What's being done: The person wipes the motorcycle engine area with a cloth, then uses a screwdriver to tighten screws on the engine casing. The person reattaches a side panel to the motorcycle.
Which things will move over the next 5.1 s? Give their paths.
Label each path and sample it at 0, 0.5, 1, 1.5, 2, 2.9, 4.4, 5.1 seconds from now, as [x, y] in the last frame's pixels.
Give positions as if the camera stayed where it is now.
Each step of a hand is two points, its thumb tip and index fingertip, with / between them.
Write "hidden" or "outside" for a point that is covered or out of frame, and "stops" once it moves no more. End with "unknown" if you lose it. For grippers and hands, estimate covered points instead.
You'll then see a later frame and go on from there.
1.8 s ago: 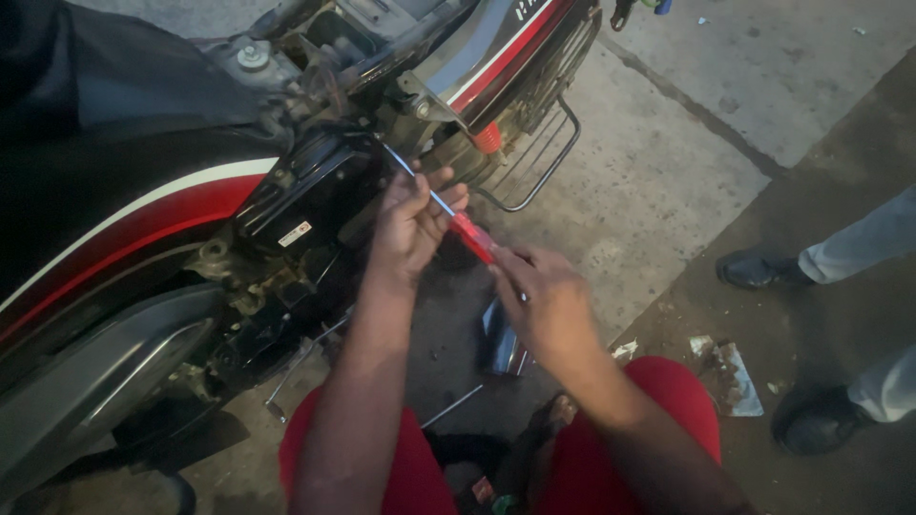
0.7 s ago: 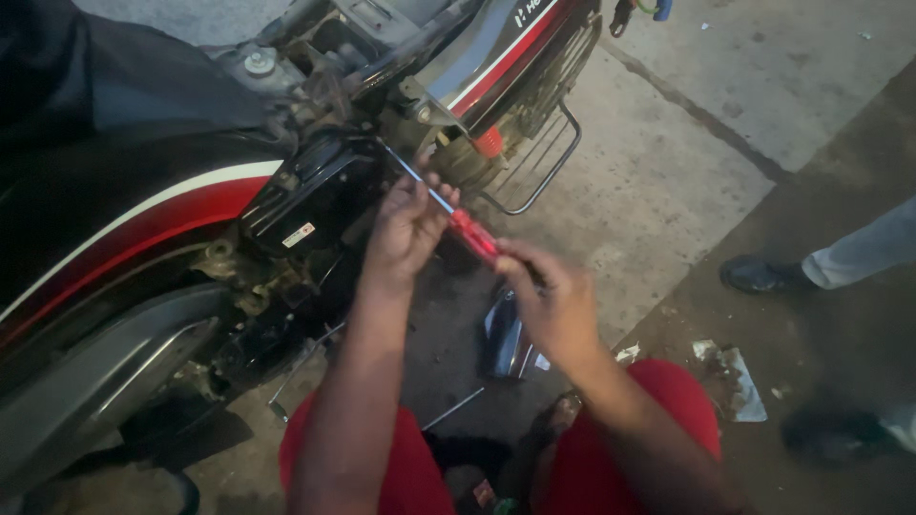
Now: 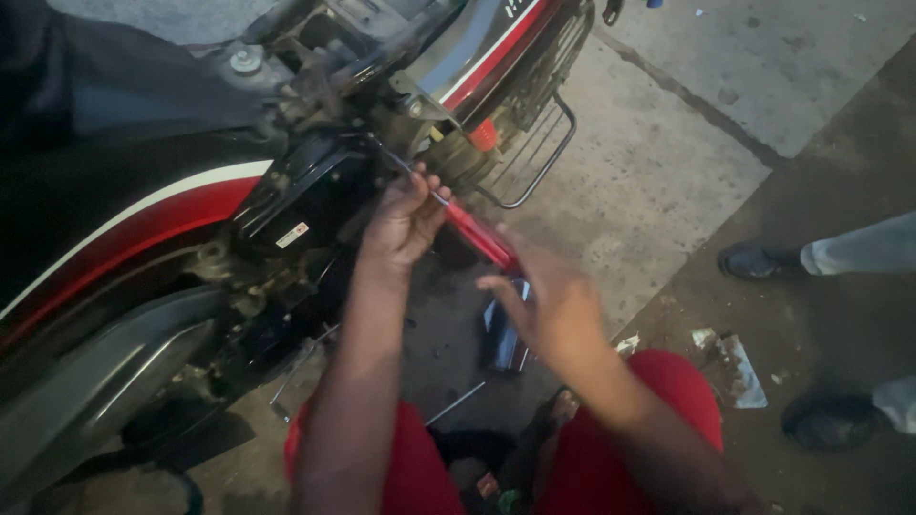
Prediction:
red-handled screwdriver: [447, 205] [449, 198] [447, 199] [450, 200] [446, 204] [447, 198] [441, 198] [440, 275]
left hand: [420, 178]/[423, 162] [421, 175]/[423, 163] [419, 180]/[424, 166] [414, 179]/[419, 163] [416, 179]/[421, 166] [415, 181]/[425, 171] [419, 222]/[427, 227] [386, 226]/[389, 212]
right hand: [497, 278]/[512, 237] [503, 274]/[515, 231] [497, 267]/[506, 230] [507, 261]/[507, 240] [495, 241]/[492, 208] [472, 237]/[468, 191] [443, 203]/[457, 198] [450, 302]/[439, 266]

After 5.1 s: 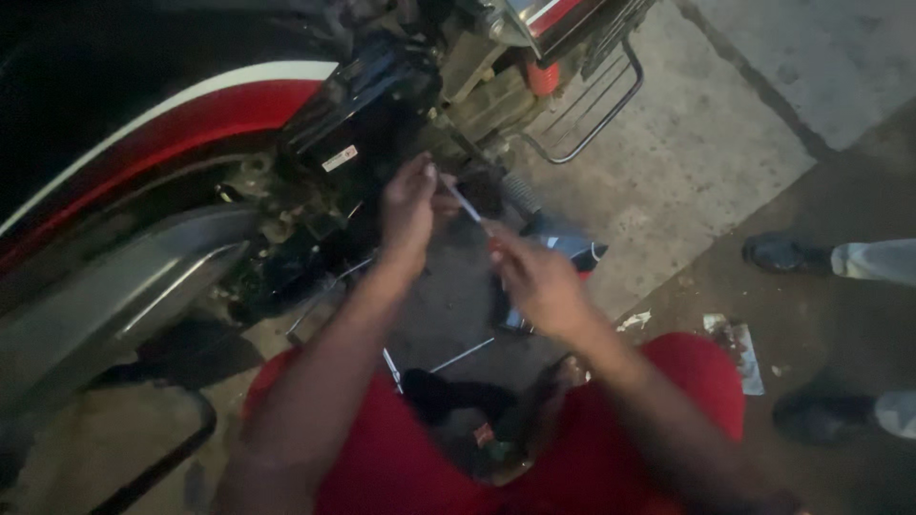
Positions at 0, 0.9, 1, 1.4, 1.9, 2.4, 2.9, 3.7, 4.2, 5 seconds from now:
red-handled screwdriver: [482, 226] [450, 223] [454, 222] [455, 223] [455, 220] [451, 214] [433, 251] [402, 243] [405, 255] [374, 264]
left hand: [429, 166]/[430, 151] [404, 171]/[405, 159] [401, 172]/[404, 159] [409, 178]/[407, 160] [416, 159]/[421, 148] [406, 143]/[415, 139] [386, 185]/[390, 179] [356, 197]/[358, 182] [357, 198]/[356, 184] [302, 197]/[302, 173]
right hand: [496, 256]/[489, 216] [462, 252]/[453, 216] [468, 245]/[456, 215] [461, 233]/[451, 243] [457, 227]/[465, 227] [471, 217]/[459, 230] [449, 280]/[445, 243] [435, 292]/[417, 248] [416, 283]/[419, 253] [396, 324]/[389, 263]

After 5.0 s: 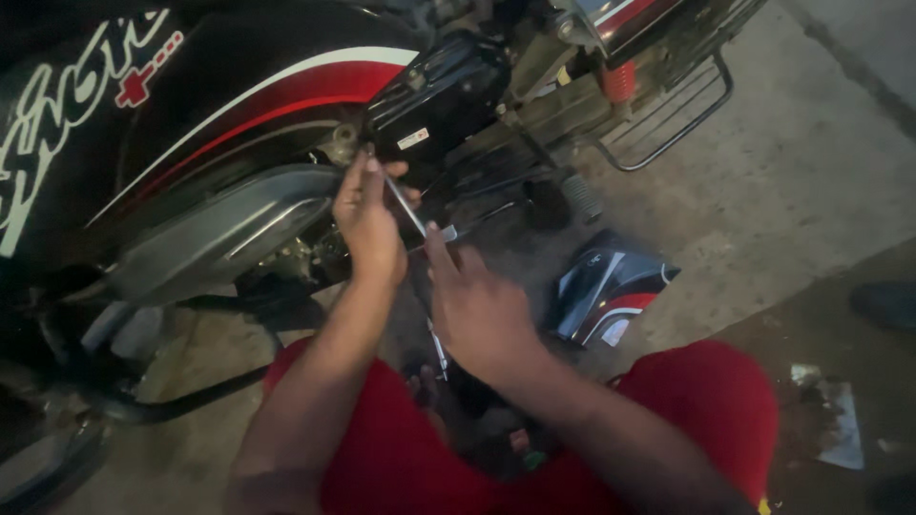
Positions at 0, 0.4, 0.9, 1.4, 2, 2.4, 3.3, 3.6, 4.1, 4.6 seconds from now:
red-handled screwdriver: [424, 233] [398, 226] [389, 229] [392, 233] [401, 236] [475, 187] [466, 170] [465, 177] [577, 157] [582, 133]
left hand: [372, 168]/[376, 149] [371, 169]/[374, 149] [368, 168]/[373, 149] [371, 173]/[375, 153] [382, 163]/[385, 141] [438, 123]/[442, 101] [451, 132]/[471, 117] [451, 118]/[464, 100] [537, 110]/[539, 83] [531, 100]/[533, 82]
right hand: [434, 285]/[435, 229] [416, 279]/[414, 220] [408, 284]/[412, 225] [401, 265]/[407, 220] [431, 250]/[412, 240] [483, 214]/[490, 175] [479, 175]/[479, 173] [493, 178]/[463, 192] [567, 181]/[578, 148] [569, 158]/[582, 127]

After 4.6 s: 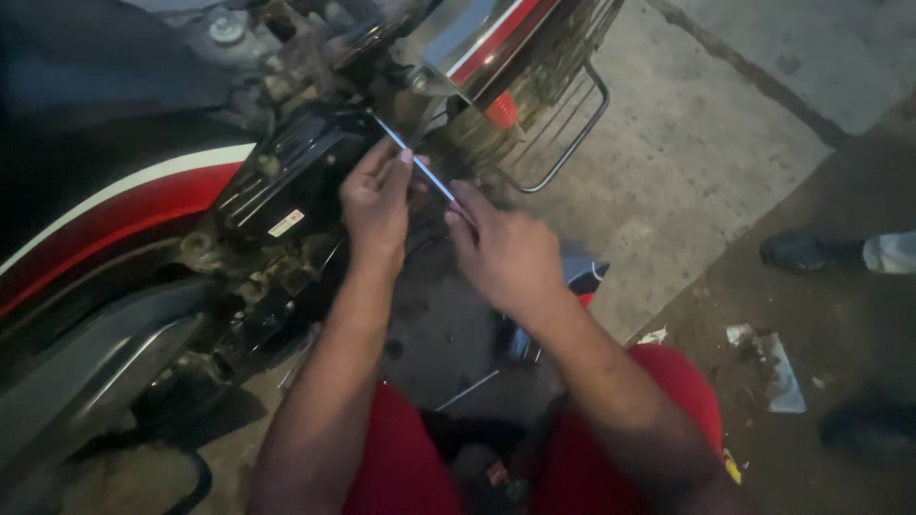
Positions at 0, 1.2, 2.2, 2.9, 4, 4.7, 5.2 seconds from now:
red-handled screwdriver: [449, 199] hidden [461, 385] stops
black side panel with red and white stripes: [561, 298] [561, 298] [602, 247] [375, 220] [361, 218] [334, 183] [343, 162]
left hand: [407, 156]/[406, 136] [401, 345]/[396, 328] [401, 324]/[394, 300] [329, 342]/[308, 326] [355, 329]/[345, 332] [288, 264]/[223, 267] [259, 261]/[224, 258]
right hand: [450, 218]/[456, 183] [497, 403]/[497, 394] [620, 274]/[645, 264] [529, 166]/[521, 142] [449, 141]/[445, 127] [449, 119]/[452, 106] [446, 121]/[459, 101]

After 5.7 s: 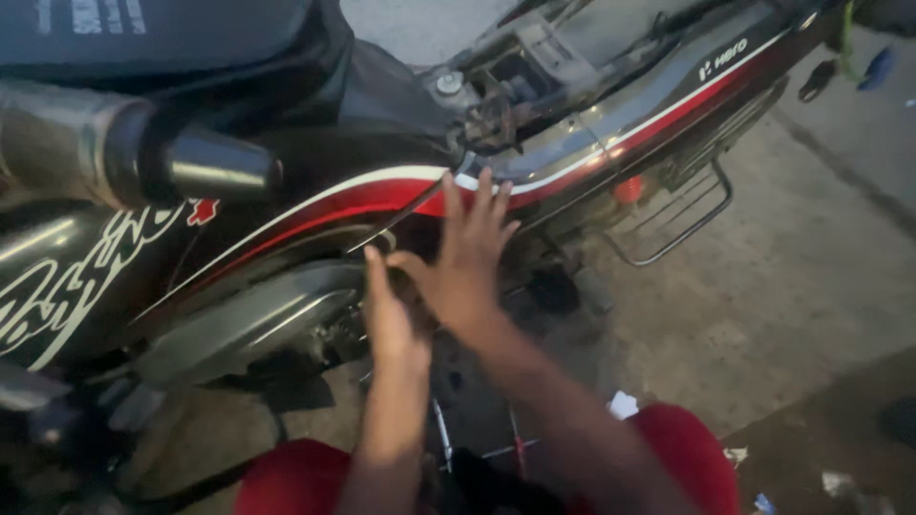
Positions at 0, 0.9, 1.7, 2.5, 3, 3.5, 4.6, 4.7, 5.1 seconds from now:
red-handled screwdriver: [517, 441] [517, 441] [517, 441] [517, 441] [517, 441] [517, 441] [517, 441] [517, 441] [515, 421]
black side panel with red and white stripes: [487, 193] [486, 213] [469, 211] [484, 215] [469, 228] stops
left hand: [362, 252]/[401, 251] [395, 275]/[397, 266] [438, 274]/[428, 276] [439, 276]/[432, 271] [432, 318]/[423, 318] [319, 401]/[335, 397] [404, 338]/[409, 337] [396, 333]/[404, 334] [411, 316]/[412, 321]
right hand: [395, 264]/[461, 183] [366, 260]/[432, 152] [362, 200]/[396, 155] [419, 226]/[436, 191] [535, 374]/[538, 369] [531, 407]/[538, 403] [517, 397]/[516, 402] [513, 412]/[512, 418] [483, 417]/[480, 424]

